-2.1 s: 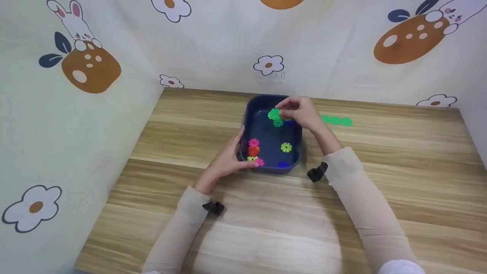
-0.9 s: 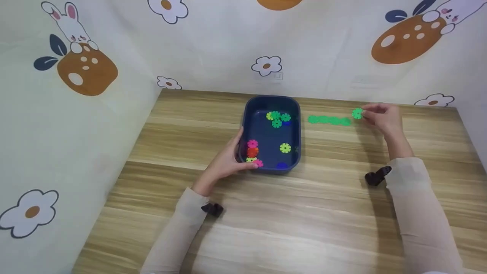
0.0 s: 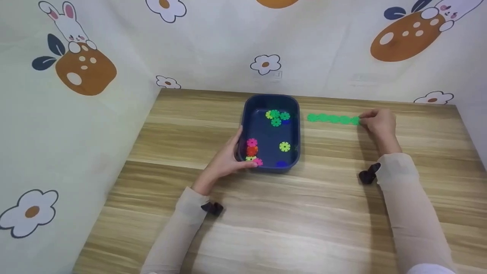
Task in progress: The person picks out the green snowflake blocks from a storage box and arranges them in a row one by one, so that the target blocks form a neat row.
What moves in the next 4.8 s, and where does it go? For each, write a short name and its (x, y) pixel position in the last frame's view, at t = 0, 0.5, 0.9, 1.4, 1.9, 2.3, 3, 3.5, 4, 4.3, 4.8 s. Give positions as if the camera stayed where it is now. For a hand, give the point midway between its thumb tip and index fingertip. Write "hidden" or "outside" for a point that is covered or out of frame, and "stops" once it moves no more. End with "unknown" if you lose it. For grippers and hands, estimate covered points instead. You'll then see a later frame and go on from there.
green snowflake block: (276, 122) (276, 122) (276, 122) (276, 122) (276, 122) (276, 122) (271, 127) (269, 130) (264, 133) (261, 129) (277, 110)
right hand: (357, 121) (355, 108) (327, 96) (295, 95) (278, 105) (271, 111) (268, 127) (264, 132) (260, 131) (260, 126) (278, 109)

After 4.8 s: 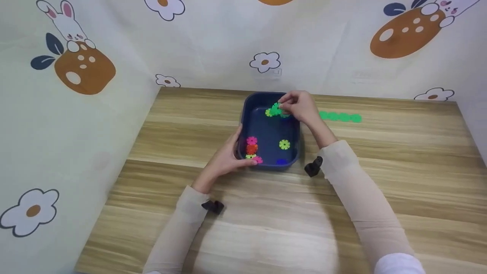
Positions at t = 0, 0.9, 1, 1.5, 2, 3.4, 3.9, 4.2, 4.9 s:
green snowflake block: (277, 108) (344, 99) (350, 101) (366, 113) (365, 118) stops
green snowflake block: (274, 111) (274, 111) (274, 111) (274, 111) (274, 111) (274, 111) (273, 116) (269, 125) (269, 109)
right hand: (278, 106) (346, 99) (351, 101) (365, 113) (365, 119) (277, 104) (271, 118) (270, 124) (269, 109)

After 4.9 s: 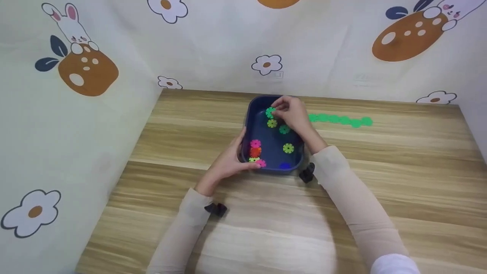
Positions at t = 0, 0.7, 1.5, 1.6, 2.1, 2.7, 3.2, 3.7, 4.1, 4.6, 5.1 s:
green snowflake block: (271, 112) (341, 94) (379, 109) (380, 111) (380, 119) stops
right hand: (270, 111) (340, 94) (379, 110) (379, 112) (379, 119) (378, 119) (377, 111) (359, 105) (337, 106) (310, 107) (275, 115)

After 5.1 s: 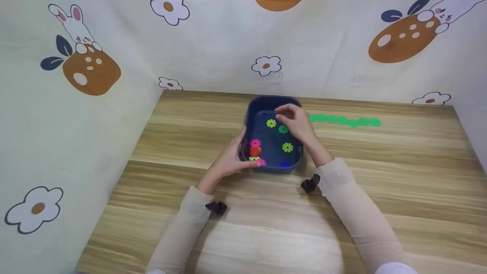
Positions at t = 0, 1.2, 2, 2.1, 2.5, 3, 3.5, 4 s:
green snowflake block: (283, 129) (270, 135) (266, 124) (268, 121) (289, 108) (330, 98) (370, 101) (387, 116)
right hand: (274, 115) (266, 136) (264, 123) (266, 119) (287, 107) (329, 96) (368, 100) (385, 116)

